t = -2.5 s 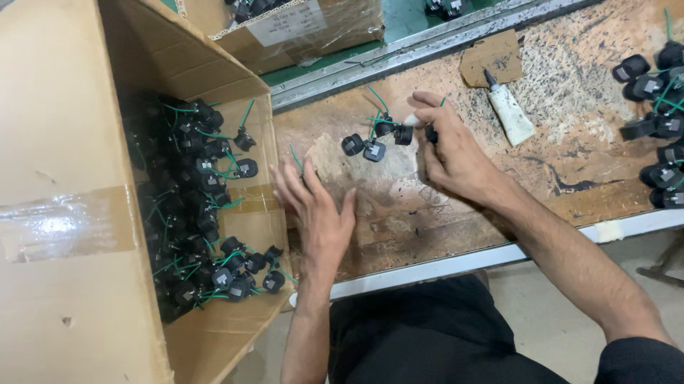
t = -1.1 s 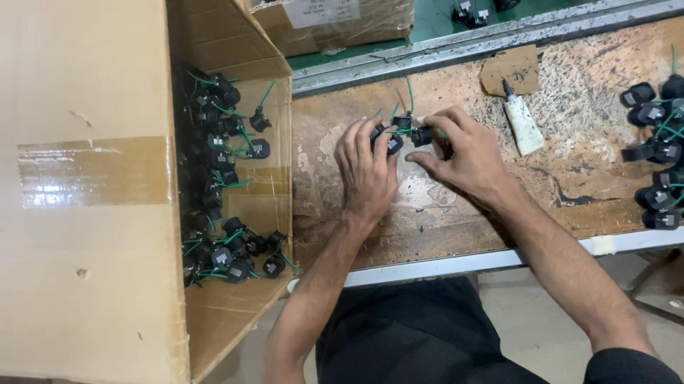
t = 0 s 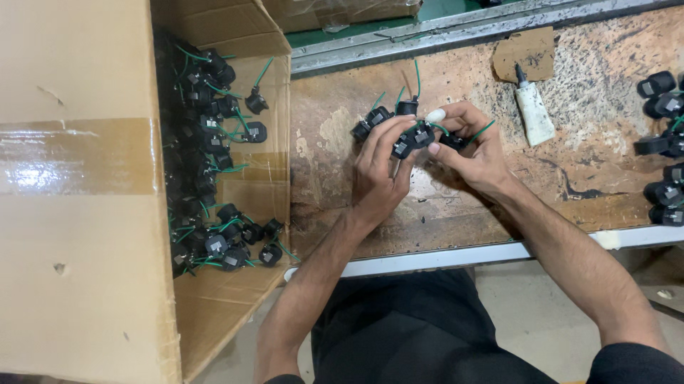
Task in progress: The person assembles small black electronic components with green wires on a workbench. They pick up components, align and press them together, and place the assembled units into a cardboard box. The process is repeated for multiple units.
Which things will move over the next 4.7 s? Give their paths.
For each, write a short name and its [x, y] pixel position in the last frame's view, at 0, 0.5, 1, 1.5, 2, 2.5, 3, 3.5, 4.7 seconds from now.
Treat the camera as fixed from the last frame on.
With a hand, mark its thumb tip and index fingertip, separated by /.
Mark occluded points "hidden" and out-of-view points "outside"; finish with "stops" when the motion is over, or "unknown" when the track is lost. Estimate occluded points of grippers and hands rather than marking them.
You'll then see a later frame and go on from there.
black component with green wire: [421, 135] [430, 144] [426, 134] [422, 131] [422, 134] [423, 141] [424, 138] [425, 135] [442, 143]
black component with green wire: [403, 147] [415, 159] [406, 150] [395, 155] [394, 151] [391, 155] [394, 153] [395, 156] [413, 148]
bunch of black components with green wires: [454, 140] [453, 147] [450, 146] [445, 149] [445, 149] [445, 150] [445, 152] [448, 138] [453, 151]
left hand: [419, 150]/[408, 122] [423, 157]/[424, 134] [420, 151]/[410, 126] [425, 148]/[410, 119] [429, 152]/[411, 121] [429, 154]/[411, 129] [427, 151]/[413, 130] [425, 151]/[417, 126] [437, 155]/[409, 108]
right hand: [431, 148]/[436, 118] [438, 155]/[441, 128] [428, 151]/[433, 118] [442, 130]/[430, 116] [437, 139]/[432, 124] [442, 142]/[432, 122] [441, 141]/[420, 127] [433, 144]/[425, 135] [424, 155]/[429, 132]

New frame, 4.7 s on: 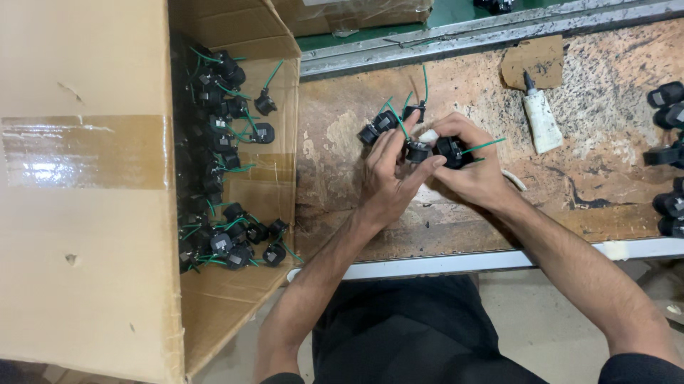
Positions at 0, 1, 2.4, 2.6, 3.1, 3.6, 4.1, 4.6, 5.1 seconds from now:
black component with green wire: [417, 151] [431, 142] [427, 144] [428, 146] [480, 126] [461, 127] hidden hidden hidden
black component with green wire: [414, 113] [414, 113] [414, 113] [414, 113] [414, 113] [428, 142] [427, 141] [419, 142] [424, 138]
left hand: [441, 160]/[414, 112] [423, 158]/[417, 134] [424, 156]/[413, 122] [427, 159]/[418, 127] [407, 149]/[408, 108] [428, 150]/[419, 128] [426, 155]/[414, 124] [426, 158]/[413, 125] [420, 155]/[416, 138]
right hand: [428, 160]/[434, 137] [434, 156]/[427, 150] [433, 158]/[431, 142] [434, 163]/[427, 150] [456, 127]/[465, 122] [441, 135]/[451, 114] [427, 155]/[438, 130] [426, 155]/[435, 130] [431, 151]/[433, 134]

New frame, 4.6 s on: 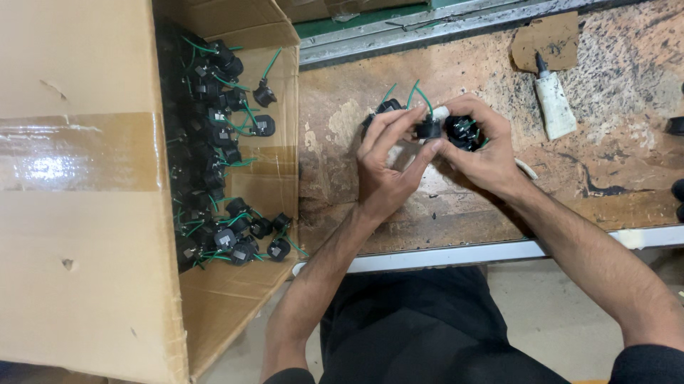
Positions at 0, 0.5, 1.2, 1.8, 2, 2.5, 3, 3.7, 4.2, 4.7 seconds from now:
black component with green wire: [427, 128] [432, 123] [406, 168] [436, 130] [437, 126] [447, 117] [437, 124] [446, 130] [438, 124] [438, 136]
bunch of black components with green wires: [463, 131] [462, 129] [472, 129] [469, 135] [470, 132] [475, 127] [466, 132] [472, 134] [466, 137] [463, 154]
left hand: [435, 144]/[421, 110] [428, 141]/[424, 124] [426, 165]/[413, 118] [442, 148]/[396, 99] [435, 144]/[425, 111] [432, 147]/[427, 112] [428, 139]/[424, 123] [427, 140]/[435, 119] [433, 141]/[424, 117] [441, 146]/[435, 119]
right hand: [435, 141]/[443, 114] [440, 137]/[441, 119] [447, 122]/[451, 116] [435, 141]/[442, 119] [439, 138]/[448, 115] [442, 130]/[449, 111] [437, 141]/[445, 119] [433, 147]/[449, 117] [444, 139]/[445, 122] [453, 135]/[438, 131]

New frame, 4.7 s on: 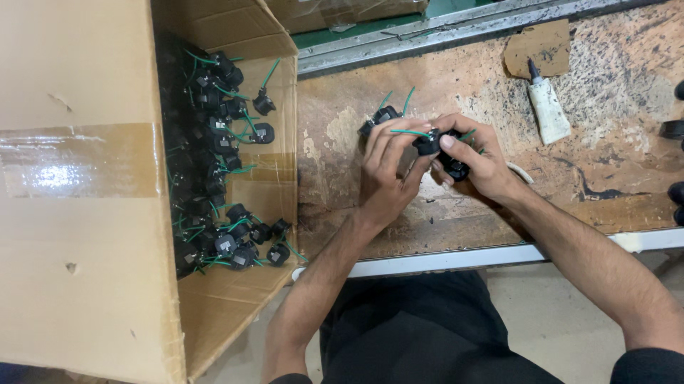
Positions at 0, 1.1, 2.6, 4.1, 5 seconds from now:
black component with green wire: [386, 115] [386, 115] [429, 146] [430, 144] [441, 140]
bunch of black components with green wires: [454, 160] [459, 145] [461, 152] [455, 162] [465, 159]
left hand: [432, 153]/[425, 127] [421, 146]/[426, 128] [410, 141]/[414, 152] [433, 156]/[422, 122] [440, 152]/[438, 127]
right hand: [444, 142]/[430, 138] [434, 148]/[430, 119] [422, 154]/[448, 130] [436, 149]/[435, 131] [444, 149]/[442, 133]

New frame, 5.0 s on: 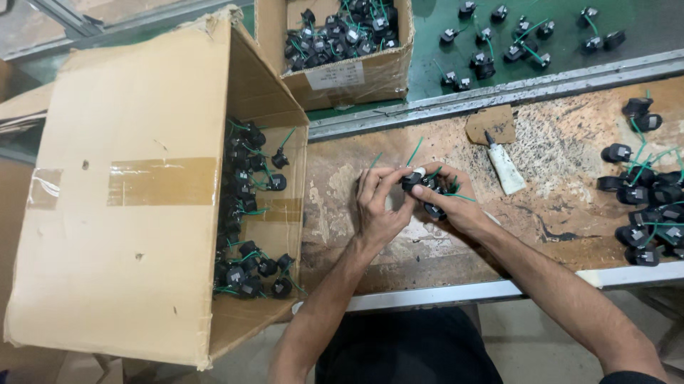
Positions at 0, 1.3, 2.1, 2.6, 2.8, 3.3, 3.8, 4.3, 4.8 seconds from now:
black component with green wire: [411, 180] [416, 178] [415, 180] [419, 184] [415, 178] [414, 175] [433, 179] hidden hidden
black component with green wire: [360, 177] [360, 177] [360, 177] [360, 177] [360, 177] [365, 180] [383, 167] [385, 168] [403, 178]
left hand: [412, 189]/[407, 169] [419, 188]/[410, 166] [419, 188]/[412, 171] [419, 192]/[416, 173] [415, 189]/[413, 170] [373, 183]/[359, 163] [392, 184]/[381, 164] [385, 179]/[384, 162] [393, 186]/[400, 168]
right hand: [417, 190]/[416, 179] [431, 169]/[408, 190] [431, 176]/[414, 184] [435, 179]/[415, 186] [424, 184]/[417, 180] [411, 192]/[417, 167] [434, 188]/[428, 169] [413, 193]/[419, 185] [407, 197]/[415, 174]

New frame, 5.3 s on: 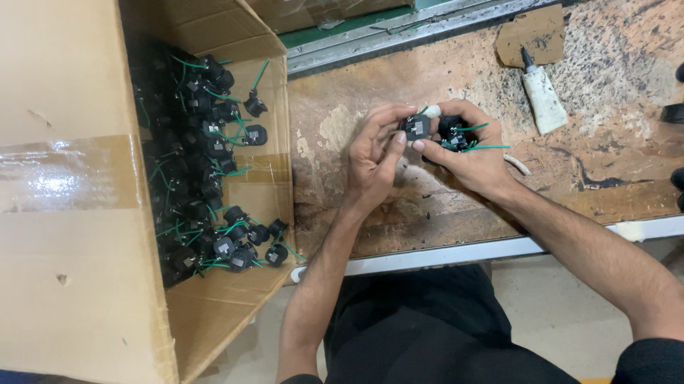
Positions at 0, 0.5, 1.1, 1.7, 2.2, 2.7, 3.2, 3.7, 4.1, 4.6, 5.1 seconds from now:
bunch of black components with green wires: [453, 133] [445, 148] [446, 146] [458, 133] [454, 133] [448, 148] [441, 151] [446, 159] stops
left hand: [404, 136]/[409, 113] [417, 140]/[405, 106] [420, 147]/[413, 116] [416, 142]/[418, 111] [420, 142]/[413, 111] [420, 140]/[404, 105] [417, 145]/[409, 121] [422, 145]/[412, 114] [424, 144]/[409, 117] [428, 146]/[412, 119] [430, 147]/[410, 121]
right hand: [420, 146]/[429, 117] [427, 135]/[421, 121] [428, 139]/[429, 118] [423, 145]/[436, 124] [421, 145]/[435, 113] [439, 128]/[433, 122] [428, 142]/[424, 130] [439, 130]/[421, 129] [446, 127]/[426, 135] [446, 126]/[425, 140] [449, 121]/[424, 138]

